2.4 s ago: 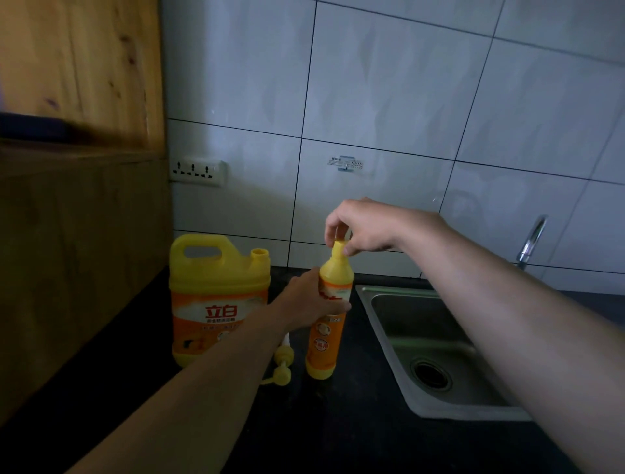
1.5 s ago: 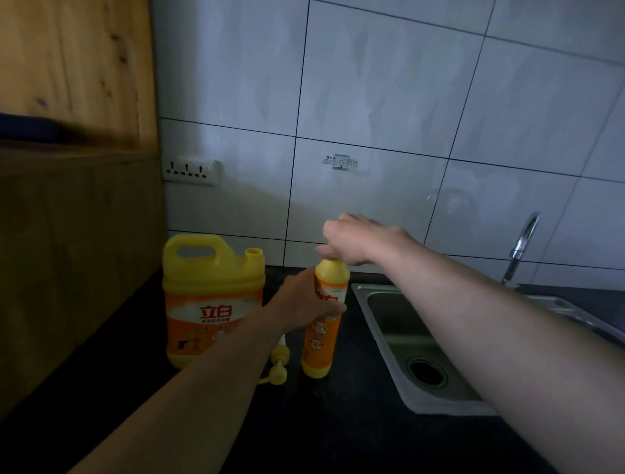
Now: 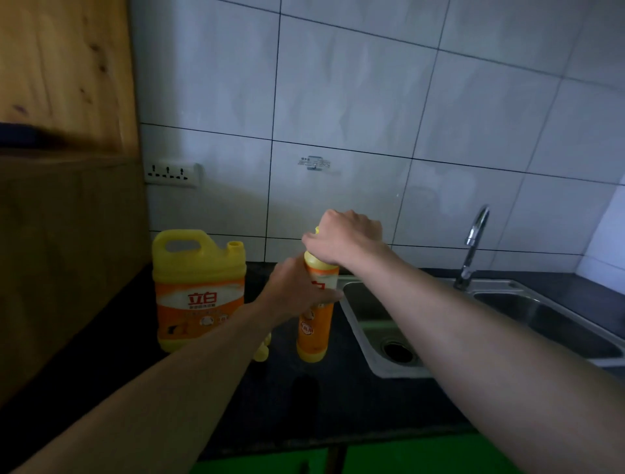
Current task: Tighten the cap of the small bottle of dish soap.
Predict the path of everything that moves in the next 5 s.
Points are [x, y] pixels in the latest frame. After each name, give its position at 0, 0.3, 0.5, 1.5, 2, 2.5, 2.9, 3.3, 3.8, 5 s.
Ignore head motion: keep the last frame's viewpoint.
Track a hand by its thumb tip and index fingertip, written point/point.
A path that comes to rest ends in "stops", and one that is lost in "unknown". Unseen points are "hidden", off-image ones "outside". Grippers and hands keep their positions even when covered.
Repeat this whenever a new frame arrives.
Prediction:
small yellow and orange dish soap bottle: [317, 301] [365, 346] [397, 379] outside outside outside outside outside hidden outside
left hand: [343, 294]/[327, 269] [390, 325]/[378, 296] [421, 346]/[403, 319] outside outside outside outside outside outside outside
right hand: [308, 231]/[325, 234] [352, 248]/[366, 250] [384, 267]/[400, 273] outside/[512, 465] outside outside outside outside outside outside

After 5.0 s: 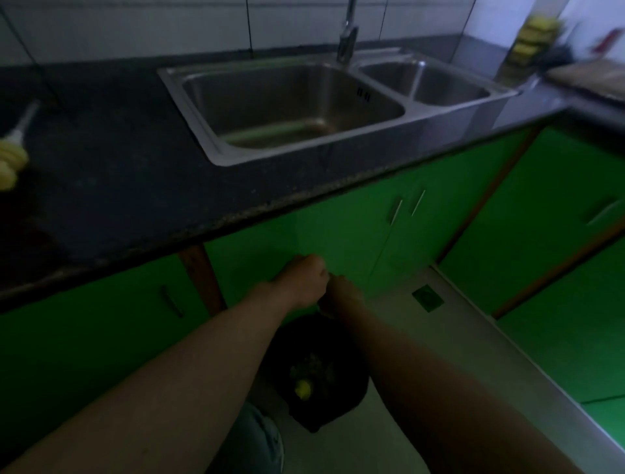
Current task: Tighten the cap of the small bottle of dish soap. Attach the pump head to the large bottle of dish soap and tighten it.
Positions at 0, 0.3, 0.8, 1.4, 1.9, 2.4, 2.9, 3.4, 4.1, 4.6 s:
yellow pump head with white tube: [10, 156] [10, 156] [10, 156] [10, 156] [10, 156] [10, 156] outside outside hidden hidden
left hand: [322, 271]/[315, 283] [336, 219]/[324, 253] [287, 98]/[281, 121] outside outside outside outside outside outside outside
right hand: [322, 294]/[324, 287] [343, 238]/[348, 237] [318, 114]/[332, 114] outside outside outside/[3, 133] outside/[20, 115] outside unknown

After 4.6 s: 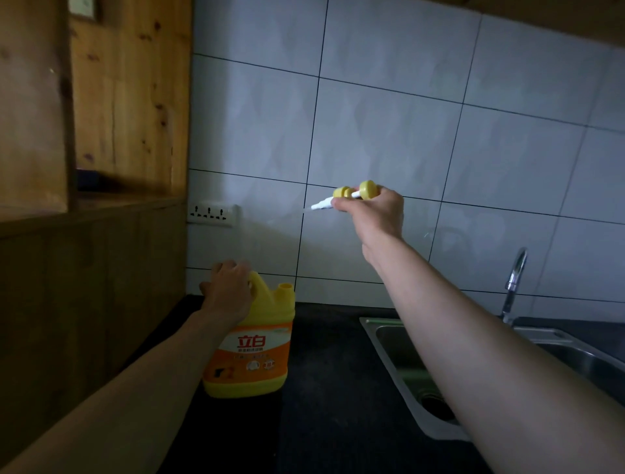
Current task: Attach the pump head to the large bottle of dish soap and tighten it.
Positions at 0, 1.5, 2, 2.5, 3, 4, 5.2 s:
yellow pump head with white tube: [345, 194] [293, 242] [286, 274] stops
left hand: [247, 281]/[247, 272] [244, 282]/[242, 268] [242, 285]/[240, 268] [237, 303]/[236, 288] [238, 298]/[236, 285] [238, 295]/[237, 280] [239, 292]/[239, 279]
right hand: [330, 205]/[360, 204] [288, 244]/[294, 240] [278, 283]/[286, 284] [269, 279]/[285, 288] [281, 278]/[294, 286] [269, 285]/[287, 288] [271, 282]/[283, 291]

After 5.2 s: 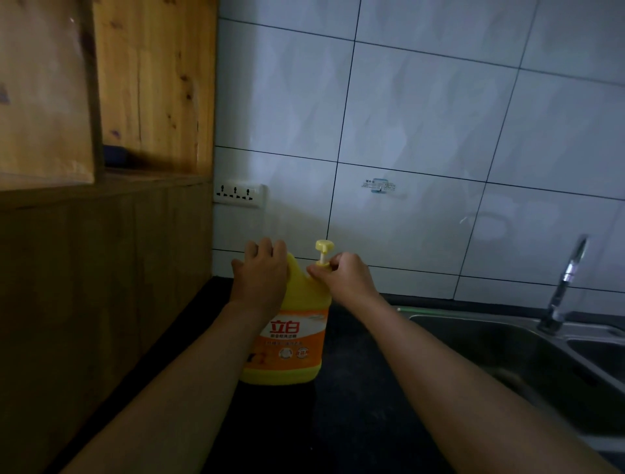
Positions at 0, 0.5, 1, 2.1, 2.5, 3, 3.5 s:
yellow pump head with white tube: [323, 260] [323, 261] [324, 262] [323, 256] [326, 262] [341, 263] [342, 263]
large yellow dish soap jug with handle: [284, 319] [284, 319] [284, 320] [285, 320] [286, 319] [302, 316] [305, 318]
left hand: [271, 274]/[270, 261] [268, 279]/[268, 266] [264, 279]/[268, 264] [266, 288]/[270, 270] [278, 261]/[274, 244] [284, 261]/[288, 250] [289, 263]/[288, 249]
right hand: [306, 265]/[318, 275] [308, 266]/[316, 278] [307, 268]/[319, 262] [306, 252]/[322, 239] [318, 272]/[318, 267] [333, 271]/[335, 268] [343, 267]/[357, 259]

